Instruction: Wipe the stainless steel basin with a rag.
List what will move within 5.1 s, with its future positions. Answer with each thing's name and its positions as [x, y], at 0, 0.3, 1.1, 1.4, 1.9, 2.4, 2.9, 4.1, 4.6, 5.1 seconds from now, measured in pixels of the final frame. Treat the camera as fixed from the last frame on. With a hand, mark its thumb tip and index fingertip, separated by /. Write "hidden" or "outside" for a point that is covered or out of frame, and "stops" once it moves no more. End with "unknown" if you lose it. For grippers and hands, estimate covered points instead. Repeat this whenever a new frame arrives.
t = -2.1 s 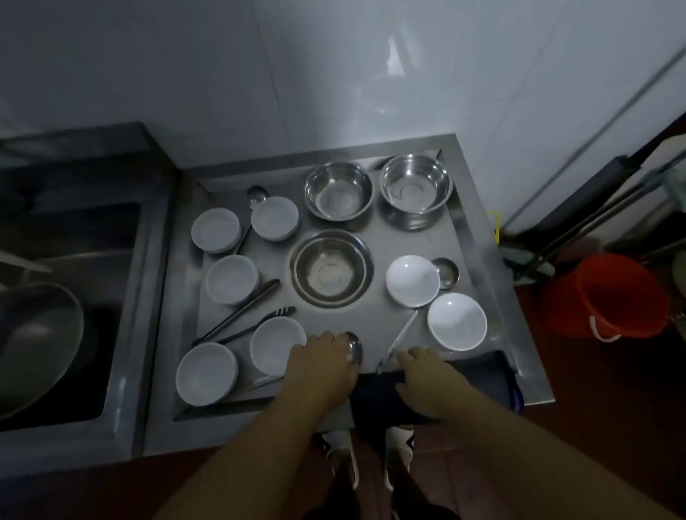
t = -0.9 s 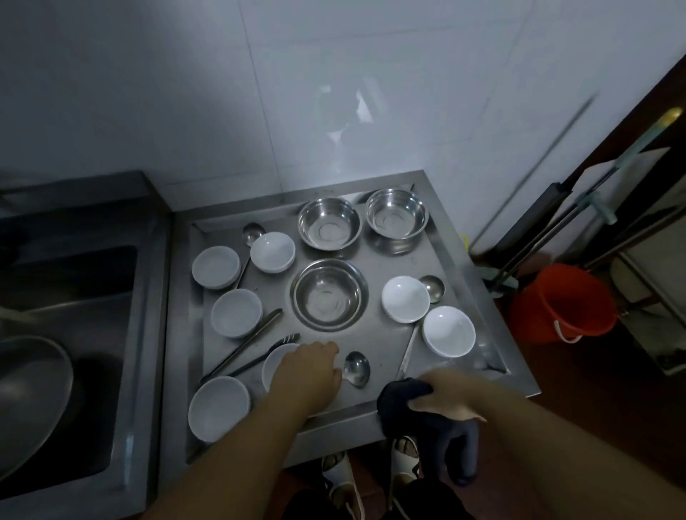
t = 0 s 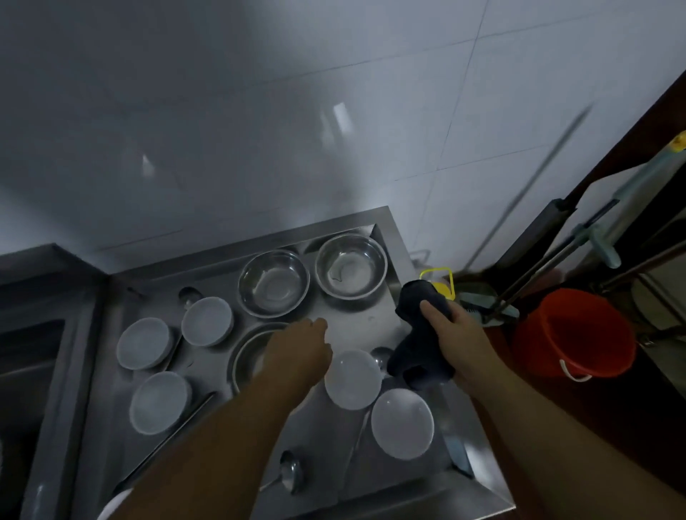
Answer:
dark rag with purple patch: [421, 336] [415, 313] [416, 307] [392, 295] [211, 368] [185, 383] [122, 506] outside [168, 432] [94, 471]
stainless steel basin: [350, 267] [350, 267] [345, 274] [330, 290] [234, 356] [100, 398] [120, 381] [160, 453] [111, 454] [124, 506]
left hand: [326, 341]/[321, 328] [336, 304]/[325, 302] [334, 293]/[336, 293] [309, 309]/[313, 308] [183, 359]/[225, 345] [29, 436]/[49, 440] outside [29, 459]/[65, 425] [11, 479]/[8, 448] outside/[30, 447]
right hand: [422, 303]/[421, 304] [420, 285]/[415, 287] [424, 280]/[419, 284] [392, 265]/[391, 278] [222, 370]/[186, 376] [182, 356]/[166, 343] [73, 461]/[120, 443] [32, 497]/[39, 448] [154, 427]/[146, 382] [81, 499]/[61, 473]

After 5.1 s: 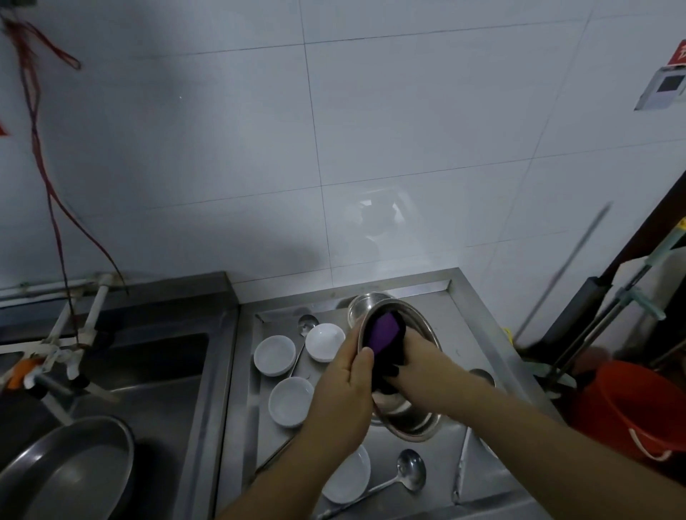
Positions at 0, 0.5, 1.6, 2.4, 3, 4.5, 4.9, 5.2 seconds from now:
dark rag with purple patch: [386, 345] [392, 357] [426, 337] [400, 314] [394, 292] [367, 295] [395, 326] [390, 308]
stainless steel basin: [401, 369] [391, 340] [380, 330] [352, 333] [364, 351] [365, 355] [345, 320] [360, 335]
left hand: [365, 345]/[374, 314] [372, 348]/[377, 302] [345, 349]/[365, 349] [328, 310]/[354, 315] [331, 306]/[357, 346] [343, 306]/[370, 315] [307, 292]/[335, 295] [325, 305]/[357, 305]
right hand: [374, 364]/[368, 344] [382, 335]/[368, 337] [419, 314]/[398, 309] [389, 329]/[392, 301] [394, 284]/[392, 291] [369, 301]/[367, 296] [389, 322]/[383, 314] [385, 310]/[378, 306]

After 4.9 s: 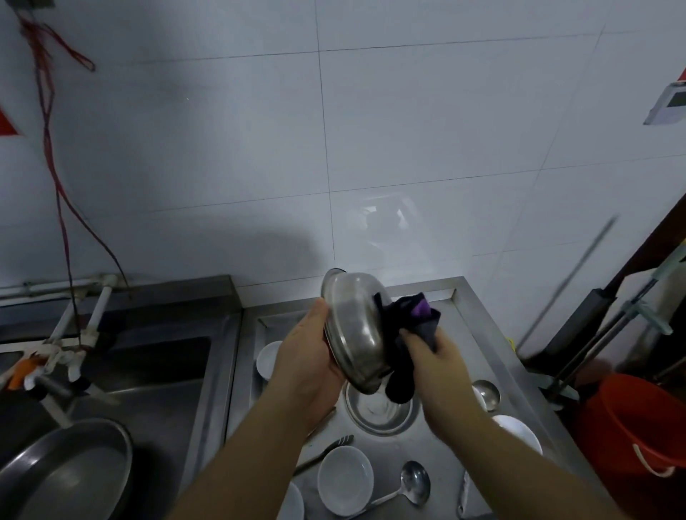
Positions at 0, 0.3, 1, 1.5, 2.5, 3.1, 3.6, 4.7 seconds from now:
dark rag with purple patch: [407, 338] [404, 319] [419, 344] [453, 351] [507, 365] [510, 342] [490, 336] [497, 349]
stainless steel basin: [357, 330] [372, 347] [367, 321] [380, 332] [445, 346] [461, 328] [448, 328] [439, 322]
left hand: [319, 301]/[347, 305] [337, 315]/[368, 315] [391, 345]/[397, 369] [418, 380]/[411, 375] [399, 346]/[401, 345] [434, 338]/[436, 332] [427, 335]/[425, 330] [378, 348]/[382, 344]
right hand: [402, 333]/[395, 325] [399, 322]/[391, 317] [415, 317]/[404, 322] [428, 335]/[437, 335] [487, 338]/[486, 338] [496, 329]/[500, 330] [481, 327]/[486, 330] [487, 342]/[494, 343]

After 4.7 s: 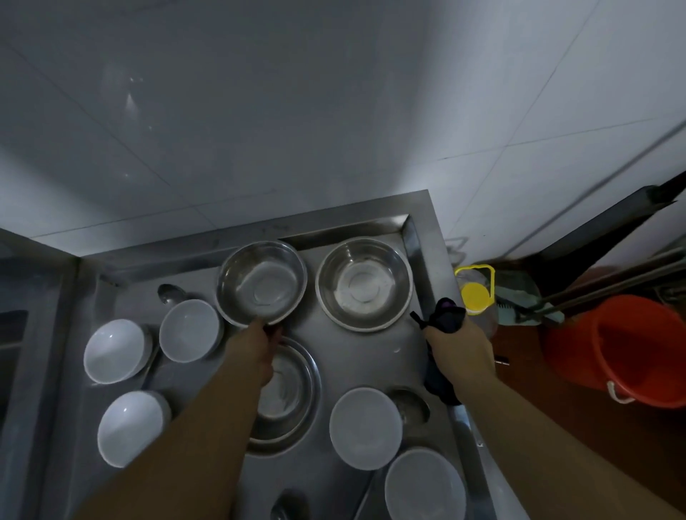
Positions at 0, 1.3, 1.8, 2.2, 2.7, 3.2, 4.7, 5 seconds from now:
dark rag with purple patch: [442, 345] outside outside outside outside outside outside outside
stainless steel basin: [262, 283] outside outside outside outside outside outside outside
left hand: [266, 326]/[269, 324] outside outside outside outside outside outside outside
right hand: [429, 330]/[439, 334] outside outside outside outside outside outside outside

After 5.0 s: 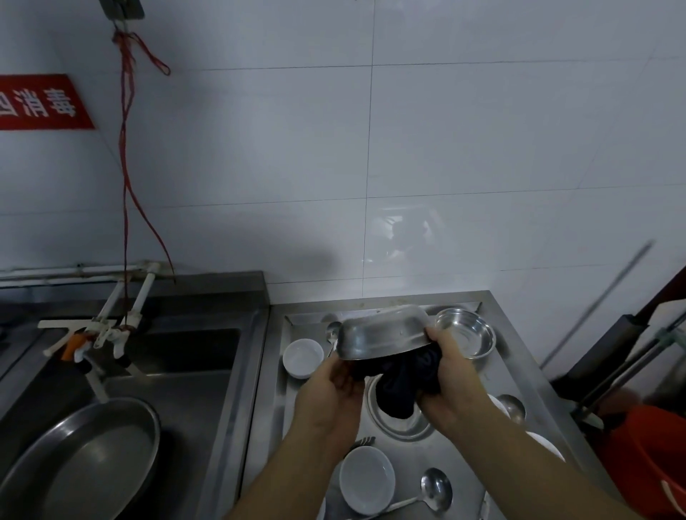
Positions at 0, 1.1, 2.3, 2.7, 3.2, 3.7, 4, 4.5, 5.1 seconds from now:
dark rag with purple patch: [406, 380] [370, 325] [395, 345] [370, 306] [399, 314] [413, 305] [410, 340] [445, 358] [516, 367]
stainless steel basin: [385, 333] [382, 384] [364, 302] [384, 362] [361, 319] [382, 324] [357, 319] [388, 330] [485, 317]
left hand: [349, 355]/[361, 353] [351, 333]/[376, 329] [353, 311]/[375, 306] [364, 328]/[390, 325] [335, 309]/[354, 302] [380, 324]/[404, 325] [393, 345]/[399, 357] [426, 363]/[426, 353] [407, 321]/[415, 325]
right hand: [421, 328]/[402, 329] [369, 343]/[357, 312] [400, 329]/[393, 324] [382, 311]/[363, 289] [404, 314]/[391, 305] [419, 302]/[403, 295] [399, 305]/[394, 317] [429, 334]/[433, 343] [511, 334]/[502, 345]

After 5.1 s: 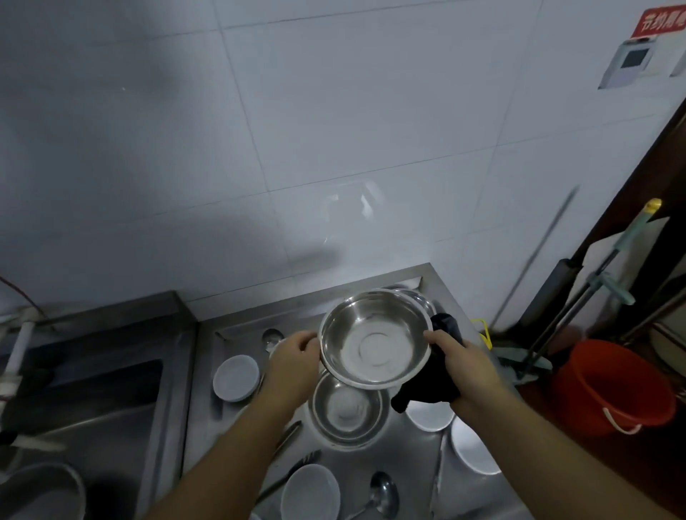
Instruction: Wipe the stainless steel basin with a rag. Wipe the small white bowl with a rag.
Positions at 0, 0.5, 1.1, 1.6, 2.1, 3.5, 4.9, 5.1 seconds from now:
dark rag with purple patch: [434, 370] [485, 336] [462, 312] [447, 311] [456, 316] [500, 384] [330, 378] [342, 393]
stainless steel basin: [376, 339] [434, 322] [420, 300] [409, 305] [410, 303] [409, 309] stops
small white bowl: [430, 413] [430, 413] [430, 413] [430, 413] [430, 413] [411, 402] [329, 389] [333, 393]
left hand: [315, 337]/[325, 339] [391, 338]/[402, 333] [382, 314]/[388, 312] [373, 315]/[378, 315] [385, 318]/[375, 314] [405, 413]/[401, 410] [286, 369]/[338, 360] [299, 374]/[340, 363]
right hand: [424, 336]/[422, 343] [465, 317]/[470, 321] [451, 306]/[458, 309] [443, 314]/[449, 318] [450, 314]/[456, 319] [487, 370]/[493, 357] [331, 413]/[296, 391] [341, 403]/[312, 392]

